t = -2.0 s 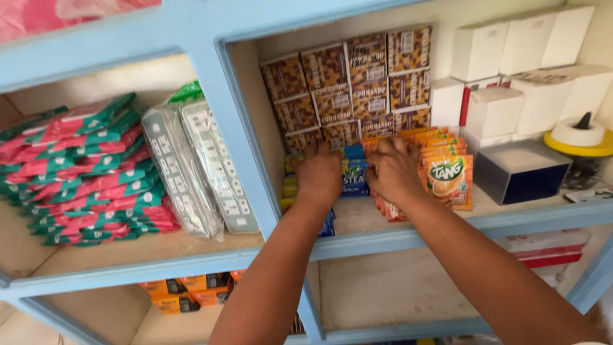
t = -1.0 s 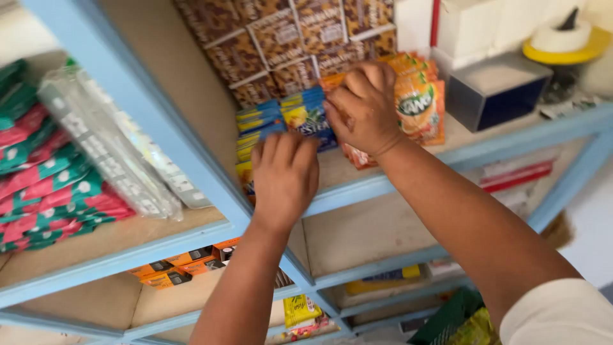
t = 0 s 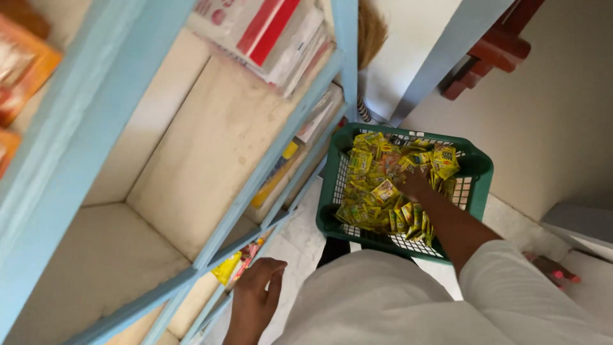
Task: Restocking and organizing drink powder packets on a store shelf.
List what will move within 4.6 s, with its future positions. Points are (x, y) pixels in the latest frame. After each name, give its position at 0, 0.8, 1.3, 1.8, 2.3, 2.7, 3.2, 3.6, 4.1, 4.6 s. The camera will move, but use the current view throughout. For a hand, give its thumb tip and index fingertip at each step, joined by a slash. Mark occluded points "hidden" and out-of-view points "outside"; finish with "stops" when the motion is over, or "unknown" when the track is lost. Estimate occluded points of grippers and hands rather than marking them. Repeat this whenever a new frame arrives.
blue Nestea lemon packet: hidden hidden hidden (439, 144) (425, 158) (410, 172) (396, 188) (367, 209) (355, 233) outside
left hand: (279, 272)/(283, 266) (328, 260)/(334, 252) (337, 265)/(342, 257) (338, 265)/(342, 257) (336, 264)/(340, 256) (328, 258)/(334, 249) (326, 259)/(331, 251) (350, 236)/(352, 222) (323, 241)/(325, 230) outside
right hand: (397, 190)/(396, 181) (408, 191)/(408, 186) (405, 199)/(405, 195) (425, 169)/(433, 152) (426, 162)/(426, 160) (416, 178)/(413, 172) (408, 183)/(405, 181) (390, 199)/(385, 194) (378, 226)/(372, 212) (211, 340)/(201, 327)

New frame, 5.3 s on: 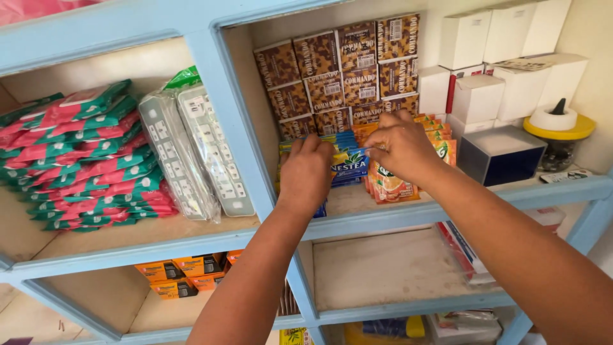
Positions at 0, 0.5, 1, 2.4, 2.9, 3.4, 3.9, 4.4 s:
blue Nestea lemon packet: (348, 167) (346, 165) (348, 170) hidden hidden hidden (312, 160) (312, 160)
left hand: (328, 171)/(329, 156) (322, 164)/(326, 152) (327, 161)/(334, 145) outside outside outside outside outside
right hand: (369, 157)/(368, 148) (361, 157)/(360, 151) (360, 160)/(361, 151) outside outside outside outside outside

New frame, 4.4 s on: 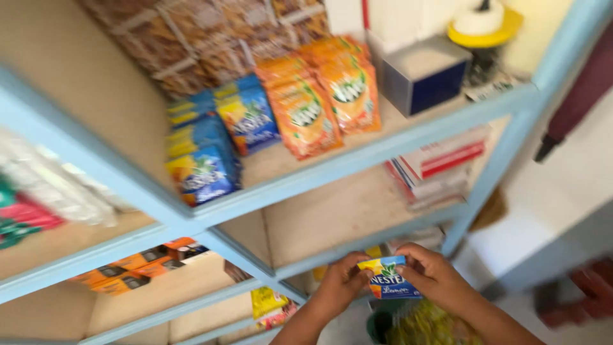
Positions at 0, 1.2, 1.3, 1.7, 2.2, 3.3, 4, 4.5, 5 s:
blue Nestea lemon packet: (388, 278) (219, 138) (221, 135) (224, 131) (217, 137) hidden hidden hidden hidden
orange Tang packet: (492, 280) (492, 280) (492, 280) (492, 280) (492, 280) (492, 280) (489, 310) (487, 317) (480, 333)
left hand: (370, 275)/(372, 265) (172, 152)/(171, 138) (172, 150)/(172, 135) (176, 144)/(180, 124) (176, 148)/(175, 113) (342, 330)/(354, 331) outside outside outside
right hand: (398, 269)/(395, 266) (225, 123)/(221, 114) (225, 121)/(224, 114) (227, 117)/(221, 105) (227, 144)/(197, 111) outside (472, 344)/(464, 321) outside/(486, 327) outside

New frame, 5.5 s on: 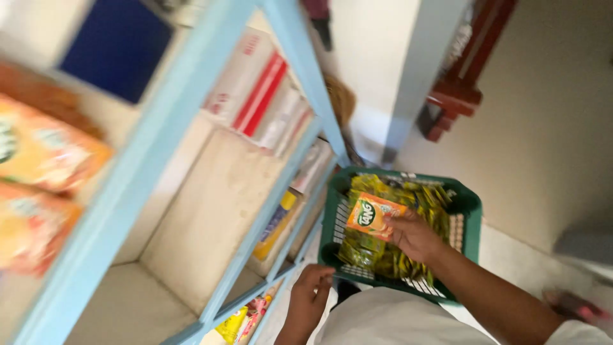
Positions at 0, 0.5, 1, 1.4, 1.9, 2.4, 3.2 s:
orange Tang packet: (374, 217) (314, 290) (276, 318) outside outside outside outside
left hand: (328, 279)/(332, 271) (291, 310)/(290, 302) (259, 344)/(255, 336) outside outside outside (19, 321)/(19, 295)
right hand: (386, 218)/(381, 210) (331, 271)/(318, 264) (300, 276)/(287, 263) outside (31, 240)/(39, 226) (42, 284)/outside (47, 279)/outside

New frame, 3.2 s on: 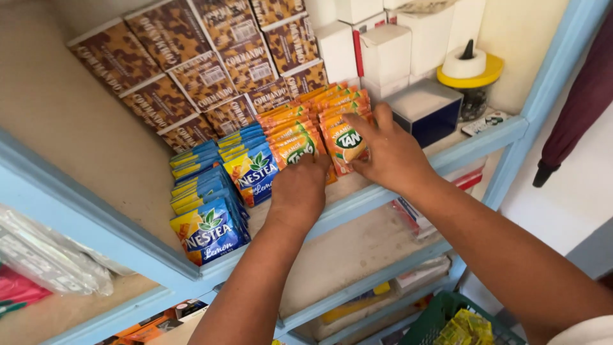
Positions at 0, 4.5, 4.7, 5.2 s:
orange Tang packet: hidden (463, 332) (434, 315) (380, 331)
right hand: (353, 168)/(346, 117) (476, 332)/(472, 318) (450, 318)/(445, 301) outside/(380, 303)

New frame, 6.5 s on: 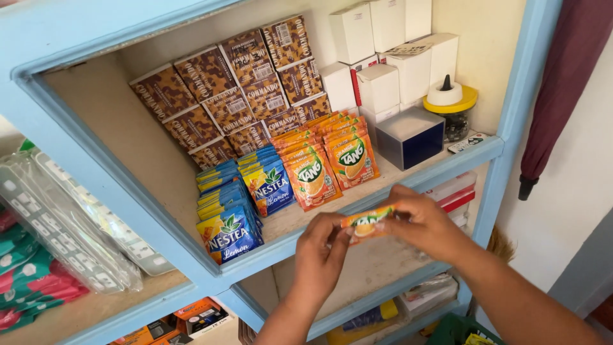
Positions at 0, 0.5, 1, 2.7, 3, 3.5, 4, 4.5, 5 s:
orange Tang packet: (369, 223) (361, 161) (355, 156) hidden hidden hidden hidden hidden (336, 162)
left hand: (349, 229)/(347, 223) (340, 171)/(337, 165) (337, 177)/(340, 152) unknown
right hand: (380, 224)/(375, 218) (368, 155)/(371, 156) (359, 147)/(365, 146) outside outside outside outside outside outside

